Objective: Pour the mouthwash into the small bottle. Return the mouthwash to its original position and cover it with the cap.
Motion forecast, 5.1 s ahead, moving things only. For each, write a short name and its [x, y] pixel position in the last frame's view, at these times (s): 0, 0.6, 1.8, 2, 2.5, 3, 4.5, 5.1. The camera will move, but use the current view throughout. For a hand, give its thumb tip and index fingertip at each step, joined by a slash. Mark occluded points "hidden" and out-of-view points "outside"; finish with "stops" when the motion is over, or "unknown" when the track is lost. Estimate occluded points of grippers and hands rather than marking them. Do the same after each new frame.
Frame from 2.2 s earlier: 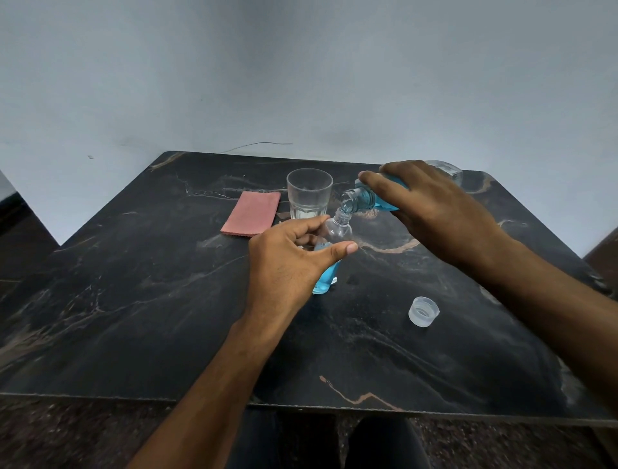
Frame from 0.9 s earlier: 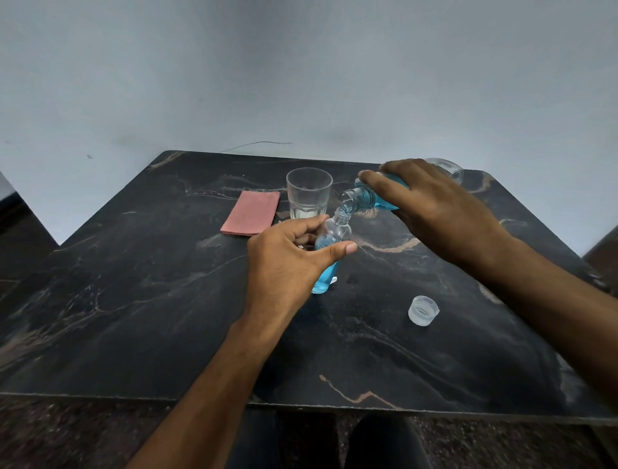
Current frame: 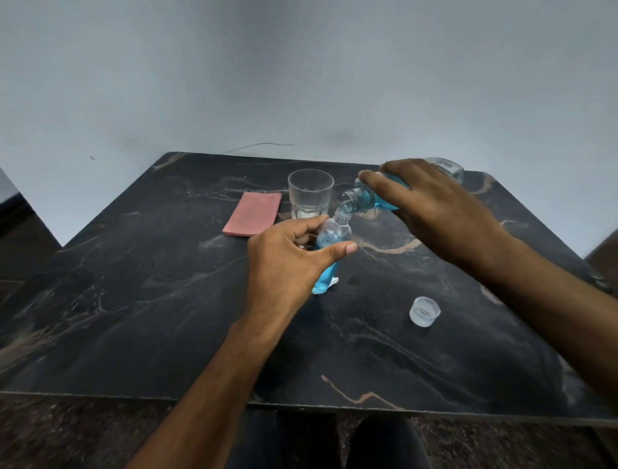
Listerine mouthwash bottle: [402, 186] [400, 186] [401, 185] [402, 185] [391, 199] [387, 206] [391, 231] [386, 233]
right hand: [398, 201]/[369, 170] [396, 204]/[367, 172] [399, 202]/[370, 171] [402, 203]/[370, 171] [373, 212]/[368, 170] [368, 214]/[386, 165] [376, 224]/[400, 192] [369, 232]/[396, 196]

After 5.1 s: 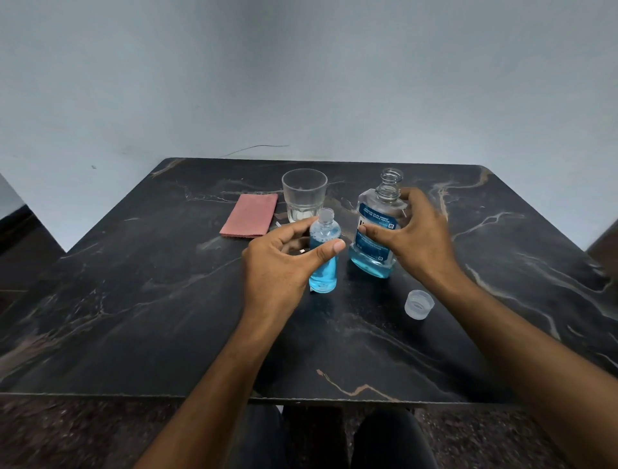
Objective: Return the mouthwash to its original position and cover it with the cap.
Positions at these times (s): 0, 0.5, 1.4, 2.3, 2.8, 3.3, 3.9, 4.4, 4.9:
small clear plastic bottle: [323, 253] [323, 256] [317, 265] [290, 265] stops
translucent mouthwash cap: [419, 305] [419, 305] [419, 305] [419, 305] [419, 305] [419, 305] [419, 305] [420, 304] [446, 215]
left hand: [338, 243]/[314, 215] [337, 246]/[314, 217] [332, 256]/[313, 223] [302, 255]/[287, 230] [304, 257]/[286, 232] [306, 258]/[286, 231] [301, 259]/[255, 216] [383, 242]/[356, 191] [415, 236]/[342, 184]
right hand: [361, 227]/[387, 192] [360, 237]/[394, 192] [384, 216]/[424, 178] [309, 258]/[324, 261] [309, 264]/[328, 271] [308, 263]/[330, 268] [374, 274]/[385, 277] [405, 328]/[426, 301] [431, 232]/[433, 200]

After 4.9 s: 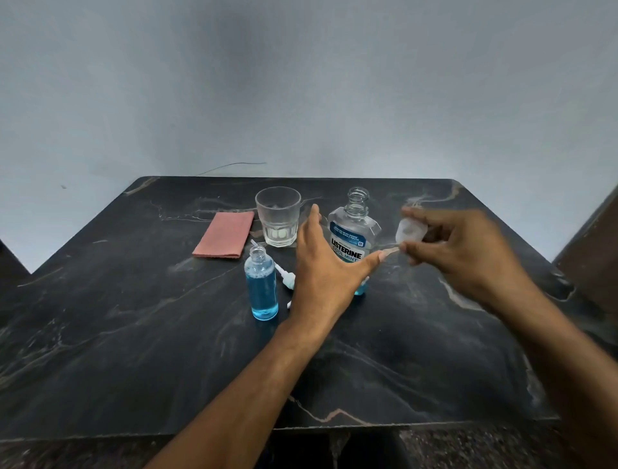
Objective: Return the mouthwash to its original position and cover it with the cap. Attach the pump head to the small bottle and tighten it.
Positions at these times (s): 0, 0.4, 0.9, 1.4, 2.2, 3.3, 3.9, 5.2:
Listerine mouthwash bottle: [351, 244] [353, 241] [353, 242] [351, 241] [341, 251] stops
small clear plastic bottle: [262, 285] [262, 285] [262, 285] [262, 285] [262, 285] [263, 283] [264, 283] [275, 278]
translucent mouthwash cap: [410, 232] [374, 181] [357, 195] [356, 200] stops
white pump head with tube: [287, 278] [287, 278] [287, 278] [287, 278] [287, 278] [287, 273] [301, 227] [277, 234]
left hand: [384, 253]/[312, 202] [387, 243]/[328, 202] [383, 241]/[333, 205] [385, 241]/[333, 206] [394, 254]/[319, 200] [279, 281]/[248, 246] [282, 276]/[261, 250] [293, 272]/[271, 244]
right hand: [399, 249]/[401, 217] [377, 190]/[359, 161] [360, 197]/[346, 183] [324, 188]/[385, 188] [327, 189]/[337, 158] [285, 279]/[299, 277] [291, 235]/[304, 227] [284, 235]/[255, 221]

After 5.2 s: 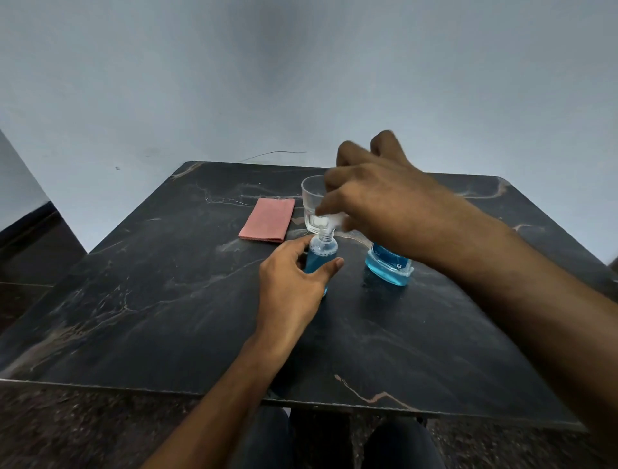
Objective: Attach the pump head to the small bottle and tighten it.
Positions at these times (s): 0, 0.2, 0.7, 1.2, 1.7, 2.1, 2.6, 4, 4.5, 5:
white pump head with tube: [333, 219] [328, 224] [325, 224] [325, 220] [321, 218] [321, 219] [320, 214] stops
left hand: [341, 258]/[320, 230] [344, 258]/[324, 230] [341, 257]/[324, 232] [341, 254]/[323, 230] [340, 252]/[323, 230] stops
right hand: [340, 220]/[313, 205] [328, 232]/[296, 201] [313, 242]/[333, 232] [316, 236]/[324, 223] [316, 226]/[318, 221] [308, 231]/[323, 226] [316, 220]/[315, 217] [317, 223]/[319, 211] [322, 220]/[310, 210] [318, 224]/[318, 213]

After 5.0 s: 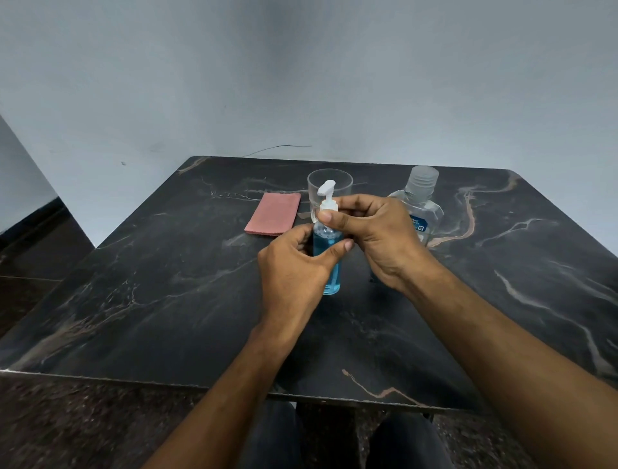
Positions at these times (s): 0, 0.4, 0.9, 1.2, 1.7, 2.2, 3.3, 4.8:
left hand: [351, 244]/[332, 224] [352, 238]/[334, 218] [351, 241]/[330, 221] [350, 237]/[328, 218] [347, 233]/[326, 219] [344, 232]/[322, 220] [346, 233]/[321, 223] [336, 250]/[330, 226]
right hand: [325, 218]/[325, 207] [334, 209]/[320, 200] [334, 208]/[318, 203] [325, 214]/[324, 203] [325, 208]/[321, 206] [319, 204]/[313, 203] [323, 210]/[317, 207] [321, 239]/[327, 221]

